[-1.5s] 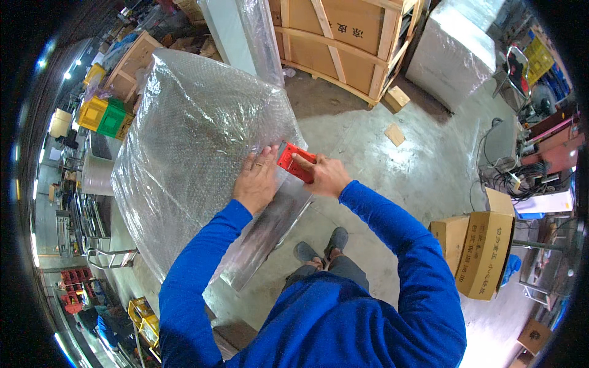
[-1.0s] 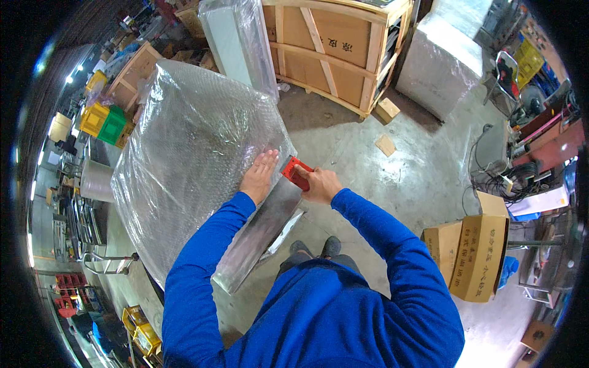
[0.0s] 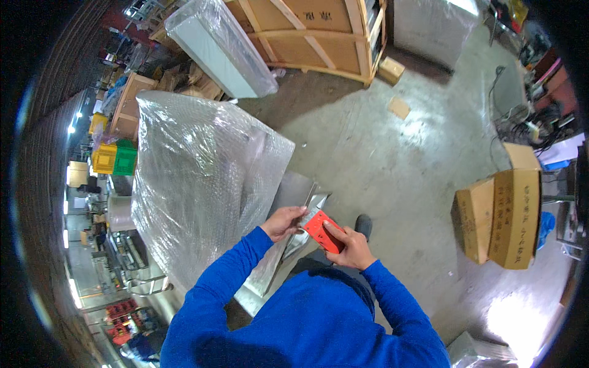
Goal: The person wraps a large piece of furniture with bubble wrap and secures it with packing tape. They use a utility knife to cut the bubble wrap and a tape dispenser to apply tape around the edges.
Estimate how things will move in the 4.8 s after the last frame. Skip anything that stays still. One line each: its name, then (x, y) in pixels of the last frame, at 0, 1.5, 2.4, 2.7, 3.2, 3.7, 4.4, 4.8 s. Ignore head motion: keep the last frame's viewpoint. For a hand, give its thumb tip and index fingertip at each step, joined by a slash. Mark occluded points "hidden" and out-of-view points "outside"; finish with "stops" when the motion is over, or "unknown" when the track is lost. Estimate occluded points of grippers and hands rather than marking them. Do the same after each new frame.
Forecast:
red tape dispenser with clear tape roll: (322, 231) (231, 314) (292, 272) (267, 274) (272, 249) (252, 226) (238, 321) (259, 292)
left hand: (303, 206)/(309, 216) (213, 292)/(218, 282) (246, 239)/(242, 210) (262, 250)/(260, 248) (274, 191)/(273, 190) (266, 138)/(281, 123) (205, 301)/(214, 292) (249, 268)/(252, 271)
right hand: (330, 252)/(328, 222) (229, 322)/(230, 308) (284, 284)/(300, 265) (263, 292)/(276, 268) (263, 265)/(280, 242) (257, 230)/(259, 209) (229, 323)/(229, 312) (261, 310)/(267, 290)

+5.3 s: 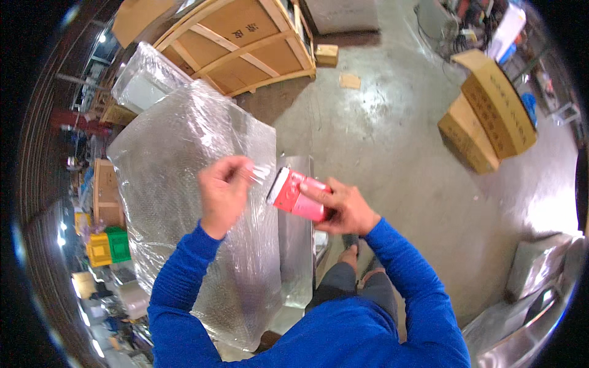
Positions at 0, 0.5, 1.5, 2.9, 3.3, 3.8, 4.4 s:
red tape dispenser with clear tape roll: (300, 195) (263, 118) (310, 145) (290, 288) (292, 320) (294, 326) (325, 285)
left hand: (243, 167)/(244, 165) (181, 130)/(155, 124) (277, 177)/(268, 153) (259, 187)/(263, 173) (259, 319)/(263, 305) (262, 316)/(263, 305) (266, 324)/(262, 313)
right hand: (318, 223)/(300, 185) (288, 132)/(255, 112) (323, 163)/(314, 158) (293, 286)/(282, 269) (284, 326)/(281, 315) (290, 330)/(290, 322) (317, 293)/(314, 279)

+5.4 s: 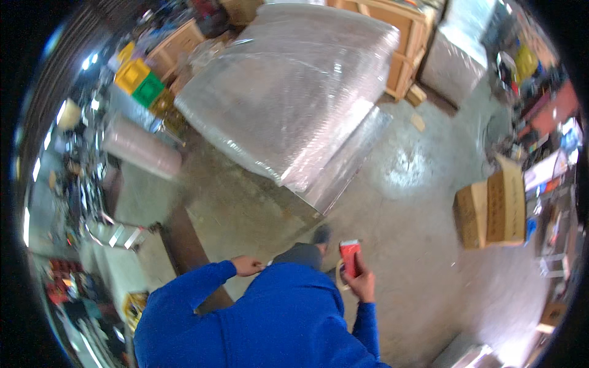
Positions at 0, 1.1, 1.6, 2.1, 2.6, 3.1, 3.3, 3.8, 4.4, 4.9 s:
red tape dispenser with clear tape roll: (350, 261) (184, 192) (187, 137) (194, 151) (209, 143) (201, 151) (207, 154) (220, 139) (192, 157) (211, 151)
left hand: (264, 267)/(261, 266) (181, 179)/(184, 183) (203, 93)/(204, 92) (208, 122)/(207, 121) (198, 128)/(201, 124) (210, 124)/(213, 123) (204, 121)/(208, 121) (199, 139)/(207, 136) (210, 145)/(209, 151) (228, 108)/(232, 103)
right hand: (343, 271)/(358, 252) (182, 208)/(185, 181) (178, 146)/(191, 131) (185, 158)/(198, 149) (201, 149)/(212, 142) (192, 156)/(204, 150) (200, 157)/(211, 151) (211, 143)/(218, 141) (180, 163)/(190, 153) (201, 159)/(213, 149)

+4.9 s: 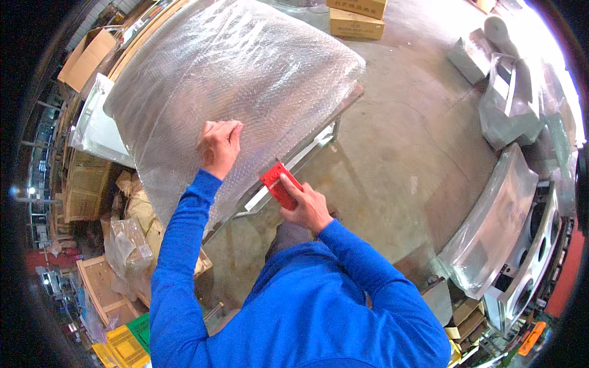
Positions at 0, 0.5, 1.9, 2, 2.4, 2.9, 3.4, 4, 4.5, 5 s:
red tape dispenser with clear tape roll: (283, 187) (293, 196) (300, 185) (301, 187) (337, 175) (335, 130) (338, 136) (331, 150) (332, 135) (336, 167)
left hand: (241, 129)/(235, 124) (269, 196)/(256, 179) (281, 176)/(288, 176) (281, 169)/(295, 178) (318, 150)/(322, 161) (294, 82)/(287, 79) (312, 152)/(298, 150) (300, 138)/(302, 140) (333, 136)/(325, 124) (321, 138)/(322, 157)
right hand: (287, 211)/(285, 177) (293, 219)/(293, 184) (302, 207)/(301, 181) (307, 211)/(306, 175) (343, 199)/(341, 160) (341, 157)/(337, 119) (344, 161)/(340, 124) (335, 170)/(332, 142) (330, 153)/(328, 136) (339, 188)/(344, 153)

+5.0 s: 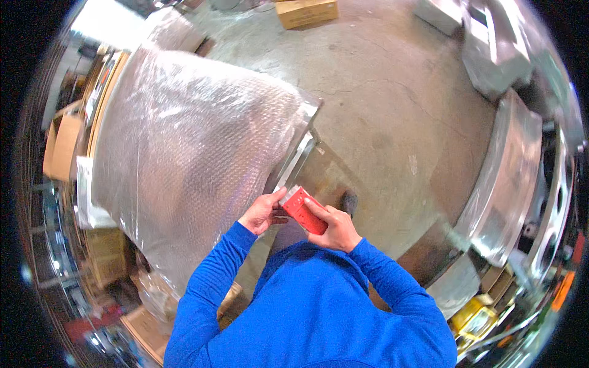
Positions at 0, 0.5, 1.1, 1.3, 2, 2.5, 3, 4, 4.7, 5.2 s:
red tape dispenser with clear tape roll: (305, 211) (297, 229) (281, 176) (272, 209) (224, 307) (220, 320) (226, 323) (189, 290) (218, 308) (195, 302)
left hand: (282, 186)/(291, 197) (299, 182)/(295, 183) (306, 73)/(304, 66) (285, 118)/(281, 109) (200, 296)/(210, 283) (200, 289)/(208, 287) (203, 280)/(204, 285) (193, 283)/(208, 285) (188, 284)/(191, 270) (191, 292)/(193, 288)
right hand: (312, 233)/(307, 199) (284, 248)/(305, 221) (290, 173)/(287, 159) (276, 210)/(273, 191) (226, 311)/(220, 292) (221, 321)/(214, 306) (227, 325)/(221, 309) (191, 294)/(194, 279) (212, 313)/(222, 308) (195, 305)/(193, 307)

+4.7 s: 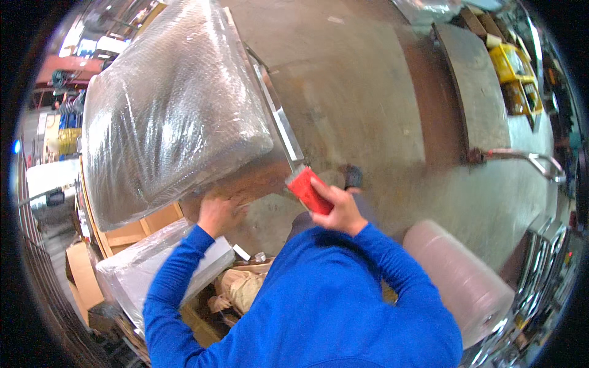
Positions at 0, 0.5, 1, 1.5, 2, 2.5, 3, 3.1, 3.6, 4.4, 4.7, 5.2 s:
red tape dispenser with clear tape roll: (309, 191) (272, 210) (260, 225) (265, 195) (279, 172) (278, 162) (301, 163) (286, 155) (314, 259) (249, 296) (204, 292) (177, 292)
left hand: (249, 207)/(241, 188) (252, 190)/(254, 191) (249, 206)/(255, 205) (217, 162)/(217, 157) (210, 135)/(221, 119) (260, 172)/(271, 153) (276, 157)/(282, 143) (266, 150)/(269, 135) (249, 218)/(266, 207) (216, 292)/(217, 285) (172, 285)/(172, 280) (156, 285)/(154, 278)
right hand: (313, 216)/(312, 181) (282, 228)/(271, 207) (269, 242)/(260, 227) (267, 213)/(259, 188) (276, 193)/(280, 165) (273, 177)/(274, 160) (274, 167)/(278, 159) (272, 164)/(275, 157) (323, 275)/(322, 228) (276, 301)/(264, 260) (230, 300)/(227, 258) (200, 305)/(192, 270)

